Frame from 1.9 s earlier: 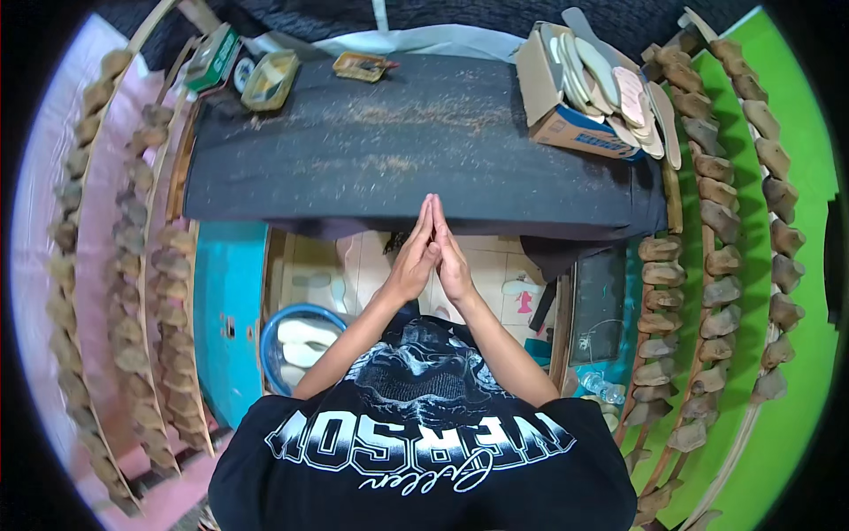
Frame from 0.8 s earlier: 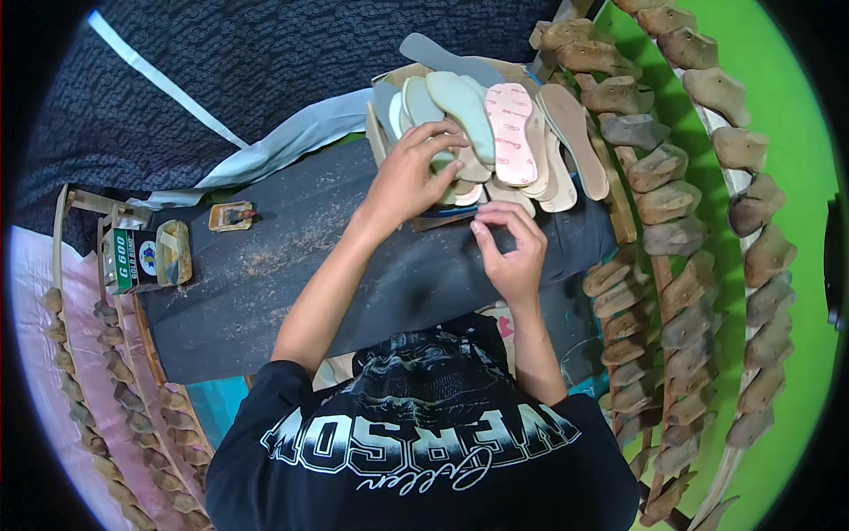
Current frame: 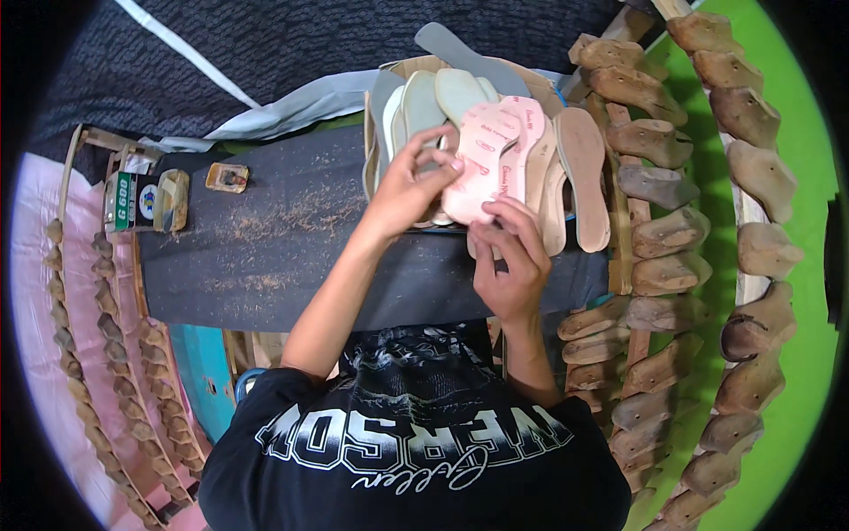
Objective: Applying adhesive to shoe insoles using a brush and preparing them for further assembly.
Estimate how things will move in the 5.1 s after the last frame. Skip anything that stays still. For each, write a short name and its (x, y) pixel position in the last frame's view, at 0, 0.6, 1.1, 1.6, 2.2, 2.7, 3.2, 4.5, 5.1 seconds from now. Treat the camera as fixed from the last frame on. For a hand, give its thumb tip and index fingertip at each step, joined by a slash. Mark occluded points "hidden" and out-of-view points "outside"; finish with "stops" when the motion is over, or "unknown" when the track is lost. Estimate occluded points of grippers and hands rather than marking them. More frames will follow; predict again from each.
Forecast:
pink printed insole with pale foam side: (480, 162) (279, 209) (254, 261) (250, 264) (250, 264) (250, 264) (250, 264) (251, 263) (261, 258)
glue brush with red-tipped handle: (232, 179) (232, 179) (232, 179) (234, 178) (202, 176) (217, 169) (211, 177) (253, 256) (221, 270)
left hand: (459, 169)/(450, 130) (291, 248)/(261, 213) (228, 274)/(227, 260) (235, 197)/(219, 163) (246, 192)/(235, 159) (246, 193)/(236, 161) (247, 194)/(236, 159) (243, 284)/(233, 253) (248, 284)/(235, 261)
right hand: (477, 232)/(480, 223) (309, 259)/(318, 239) (297, 254)/(299, 242) (263, 175)/(276, 162) (239, 165)/(242, 156) (251, 161)/(260, 156) (246, 172)/(251, 163) (278, 255)/(287, 246) (239, 269)/(243, 263)

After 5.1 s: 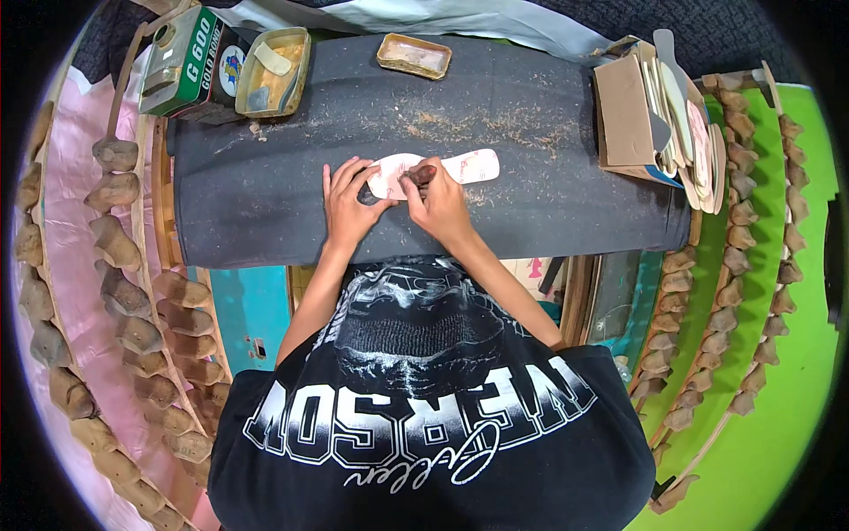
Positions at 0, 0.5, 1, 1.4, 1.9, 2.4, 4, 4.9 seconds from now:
glue brush with red-tipped handle: (419, 175) (419, 173) (410, 165) (458, 133) (461, 134) (418, 152) (425, 177) (481, 135)
left hand: (395, 203)/(378, 170) (406, 194)/(387, 163) (397, 193)/(382, 157) (410, 192)/(391, 157) (410, 193)/(390, 156) (407, 193)/(388, 158) (403, 196)/(386, 156) (401, 196)/(386, 156)
right hand: (412, 180)/(421, 171) (410, 178)/(417, 167) (405, 166)/(414, 158) (442, 135)/(452, 130) (446, 131)/(459, 130) (406, 155)/(421, 146) (429, 179)/(436, 173) (462, 144)/(471, 129)

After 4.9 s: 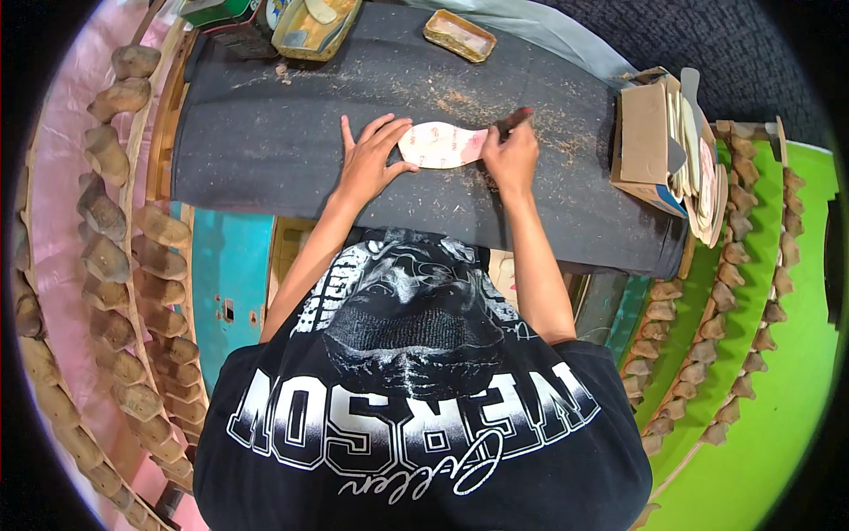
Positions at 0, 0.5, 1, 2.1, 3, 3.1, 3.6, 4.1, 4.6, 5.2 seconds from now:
glue brush with red-tipped handle: (508, 123) (435, 132) (468, 121) (477, 148) (460, 135) (515, 126) (450, 128) (433, 123) (440, 147) (511, 148)
right hand: (487, 128)/(499, 117) (424, 137)/(431, 129) (441, 137)/(446, 132) (472, 148)/(479, 145) (448, 144)/(458, 142) (496, 134)/(505, 134) (430, 138)/(438, 135) (422, 132)/(433, 128) (436, 153)/(442, 140) (508, 156)/(510, 143)

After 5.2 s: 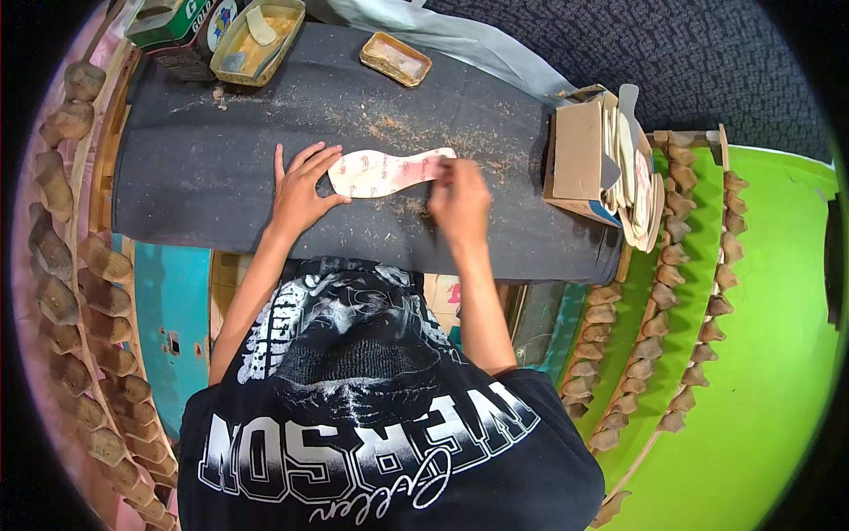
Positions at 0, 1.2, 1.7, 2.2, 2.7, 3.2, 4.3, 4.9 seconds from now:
pink printed insole with pale foam side: (393, 173) (391, 171) (388, 173) (428, 174) (422, 169) (402, 176) hidden (397, 173)
glue brush with red-tipped handle: (443, 173) (425, 178) (434, 162) (432, 150) (418, 160) (356, 177) (371, 186) (379, 187)
left hand: (346, 203)/(339, 156) (346, 201)/(339, 154) (344, 204)/(339, 156) (348, 194)/(342, 165) (381, 195)/(379, 152) (353, 205)/(347, 164) unknown
right hand: (439, 182)/(442, 168) (421, 186)/(422, 177) (421, 161)/(428, 157) (434, 145)/(448, 142) (413, 158)/(424, 153) (352, 191)/(357, 177) (370, 197)/(375, 189) (379, 193)/(386, 185)

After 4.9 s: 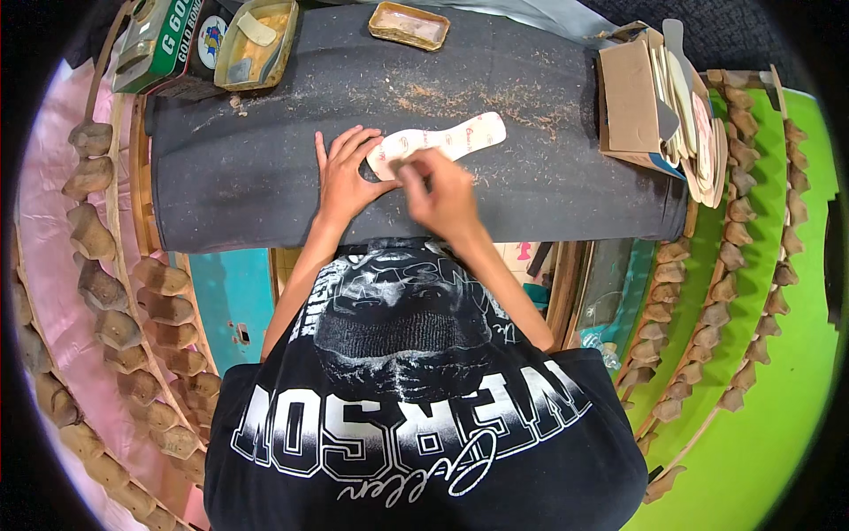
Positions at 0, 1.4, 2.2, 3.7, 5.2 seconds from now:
pink printed insole with pale foam side: (436, 143) (437, 150) (437, 150) (471, 263) (338, 373)
glue brush with red-tipped handle: (410, 169) (487, 48) (448, 33) stops
left hand: (397, 184)/(380, 142) (386, 152)/(373, 110) (406, 91)/(389, 35) (424, 281)/(414, 295) (322, 370)/(311, 360)
right hand: (418, 169)/(424, 160) (496, 60)/(512, 56) (460, 47)/(483, 41) (516, 215)/(533, 222) (384, 356)/(382, 350)

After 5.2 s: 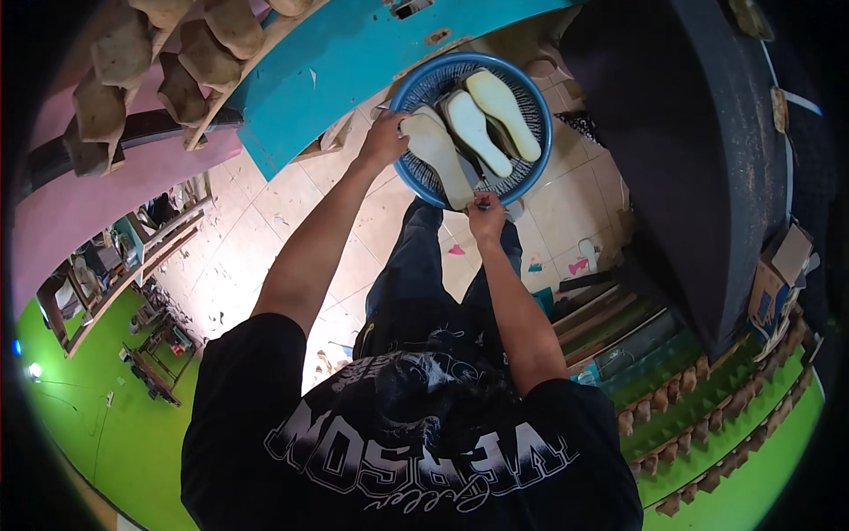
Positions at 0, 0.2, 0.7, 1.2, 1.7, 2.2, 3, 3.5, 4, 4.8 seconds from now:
pink printed insole with pale foam side: (438, 157) (436, 153) (443, 152) (459, 162) (459, 162) hidden hidden hidden hidden hidden
pink printed insole with pale foam side: (785, 321) (785, 321) (785, 321) (785, 321) (785, 321) (785, 321) (786, 320) (782, 306) (799, 309) (748, 155)
left hand: (409, 137)/(411, 115) (405, 134)/(413, 111) (410, 143)/(413, 113) (554, 221)/(571, 204) (675, 283)/(690, 278) (735, 284)/(741, 286) (785, 317)/(789, 312) (780, 305)/(792, 284) (807, 301)/(822, 272) (734, 111)/(739, 97)
right hand: (469, 202)/(476, 195) (461, 201)/(468, 195) (466, 199)/(474, 194) (562, 230)/(565, 225) (662, 277)/(665, 272) (718, 274)/(718, 271) (775, 328)/(778, 331) (774, 315)/(777, 322) (772, 333)/(783, 334) (743, 199)/(759, 196)

